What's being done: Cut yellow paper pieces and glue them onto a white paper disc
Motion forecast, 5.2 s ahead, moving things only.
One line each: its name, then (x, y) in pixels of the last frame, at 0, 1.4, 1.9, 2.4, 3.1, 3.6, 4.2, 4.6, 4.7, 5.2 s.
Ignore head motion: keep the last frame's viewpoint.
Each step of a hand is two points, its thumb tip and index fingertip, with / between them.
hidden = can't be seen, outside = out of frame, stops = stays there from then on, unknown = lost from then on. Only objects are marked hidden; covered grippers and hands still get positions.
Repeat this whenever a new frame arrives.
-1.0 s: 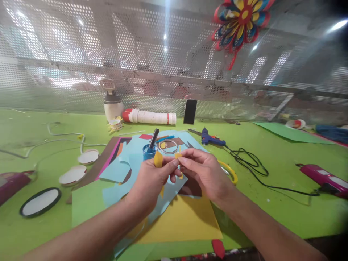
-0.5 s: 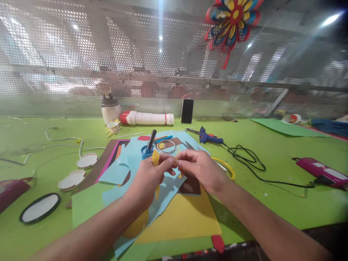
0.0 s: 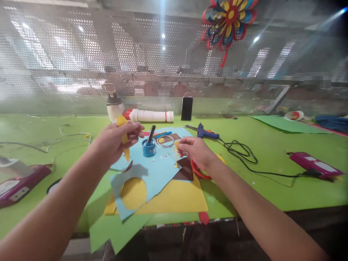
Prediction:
long yellow paper strip: (125, 138) (146, 171) (140, 174) (155, 175) (152, 171) (154, 168) (152, 153) (147, 161) (147, 166) (147, 158)
small yellow paper pieces: (177, 144) (198, 133) (163, 165) (169, 160) (166, 167) (166, 167) (166, 151) (169, 145) (169, 146) (163, 152)
left hand: (142, 125)/(142, 129) (147, 172)/(143, 177) (138, 174)/(135, 180) (152, 173)/(151, 179) (155, 171)/(151, 177) (157, 167)/(149, 173) (161, 156)/(161, 162) (160, 151)/(163, 156) (161, 153)/(165, 158) (160, 159)/(157, 156)
right hand: (176, 141)/(174, 141) (196, 128)/(194, 127) (165, 169)/(166, 166) (171, 161)/(172, 160) (173, 169)/(170, 171) (172, 169)/(168, 169) (166, 152)/(169, 153) (169, 146)/(172, 148) (169, 144)/(172, 147) (162, 151)/(166, 154)

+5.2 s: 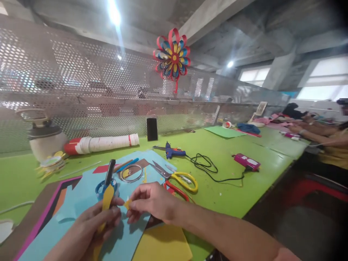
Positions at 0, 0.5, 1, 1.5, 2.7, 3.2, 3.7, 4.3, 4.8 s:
long yellow paper strip: (104, 217) (129, 220) (102, 203) (94, 190) outside outside (50, 242) (129, 210) (125, 207)
small yellow paper pieces: (127, 204) (165, 153) (154, 171) (139, 194) (122, 240) (124, 236) (131, 210) (144, 201) (143, 199)
white paper disc: outside outside outside outside outside outside (55, 248) (133, 217) (131, 219)
left hand: (125, 212)/(120, 207) (129, 225)/(124, 241) (114, 211)/(104, 230) (117, 175)/(125, 190) outside outside unknown
right hand: (125, 208)/(132, 203) (164, 151)/(164, 154) (151, 168)/(148, 168) (136, 195)/(133, 193) (119, 249)/(126, 237) (120, 238)/(117, 235) (130, 209)/(132, 209) (144, 202)/(143, 202) (143, 203)/(144, 199)

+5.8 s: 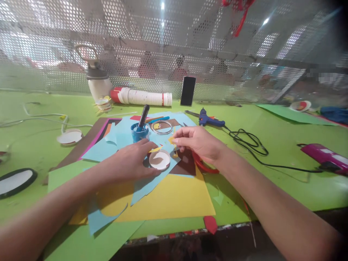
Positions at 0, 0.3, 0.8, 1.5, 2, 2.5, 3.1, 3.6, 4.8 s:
long yellow paper strip: (155, 150) (153, 158) (143, 141) (142, 151) (142, 152) (146, 158) (151, 151) (152, 152) (152, 155)
small yellow paper pieces: (171, 139) (161, 154) (166, 149) (163, 141) (159, 147) (173, 133) (170, 139) (176, 139) hidden
left hand: (161, 169)/(159, 157) (158, 171)/(158, 151) (149, 157)/(152, 149) (150, 140)/(158, 141) (149, 141)/(161, 140) (152, 142)/(159, 144) (152, 140)/(157, 144) (152, 140)/(158, 144) (155, 149)/(157, 149)
right hand: (171, 143)/(173, 143) (165, 156)/(165, 155) (167, 150)/(168, 150) (162, 142)/(165, 142) (158, 146)/(160, 148) (175, 133)/(176, 132) (173, 138)/(172, 136) (171, 132)/(171, 138) (152, 169)/(157, 165)

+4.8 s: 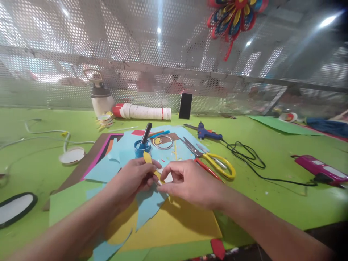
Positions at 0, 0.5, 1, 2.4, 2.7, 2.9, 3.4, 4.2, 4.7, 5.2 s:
long yellow paper strip: (156, 173) (149, 162) (154, 166) (168, 169) (173, 166) (166, 175) (161, 178) (155, 180) (146, 161) (132, 157)
white paper disc: (168, 178) (168, 178) (168, 178) (168, 178) (168, 178) (168, 178) (168, 178) (168, 178) (162, 179) (137, 185)
left hand: (159, 168)/(160, 166) (158, 168)/(158, 166) (150, 164)/(151, 161) (152, 162)/(152, 156) (154, 162)/(152, 165) (164, 158)/(155, 172) (161, 163)/(154, 171) (162, 169)/(150, 174) (146, 147)/(146, 151) (133, 140)/(133, 146)
right hand: (158, 189)/(162, 183) (164, 180)/(165, 173) (177, 161)/(181, 162) (164, 173)/(178, 175) (172, 169)/(182, 174) (173, 179)/(180, 184) (163, 178)/(175, 184) (172, 170)/(175, 171) (167, 166)/(172, 166) (146, 169)/(149, 166)

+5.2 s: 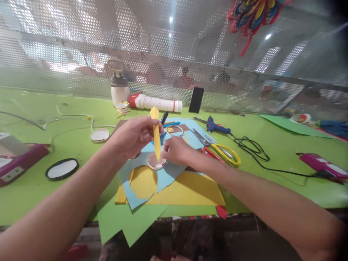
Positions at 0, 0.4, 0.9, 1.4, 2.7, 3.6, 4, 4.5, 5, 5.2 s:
long yellow paper strip: (157, 136) (181, 167) (182, 171) (179, 159) stops
left hand: (160, 122)/(160, 126) (190, 158)/(183, 142) (186, 154)/(179, 135) (183, 184)/(179, 180) (185, 182)/(183, 171) (182, 183)/(182, 179) (191, 193)/(181, 183) (193, 196)/(179, 185) (193, 195)/(180, 184) (190, 194)/(181, 181)
right hand: (162, 151)/(164, 150) (193, 142)/(196, 150) (182, 149)/(188, 152) (176, 154)/(176, 155) (192, 170)/(185, 171) (200, 158)/(193, 162) (185, 142)/(181, 147) (147, 137)/(147, 153) (172, 132)/(168, 135) (188, 144)/(184, 146)

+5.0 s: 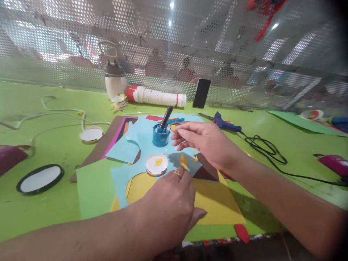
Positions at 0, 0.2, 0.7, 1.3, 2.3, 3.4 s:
blue hot glue gun: (224, 123) (224, 123) (224, 123) (224, 123) (222, 122) (239, 131)
left hand: (205, 212)/(188, 196) (201, 210)/(189, 192) (203, 206)/(189, 182) (198, 209)/(191, 184) (192, 202)/(187, 179) (198, 206)/(189, 183)
right hand: (179, 132)/(173, 136) (197, 147)/(191, 148) (196, 167)/(188, 166) (201, 134)/(196, 135) (227, 120)/(227, 118) (248, 137)/(232, 140)

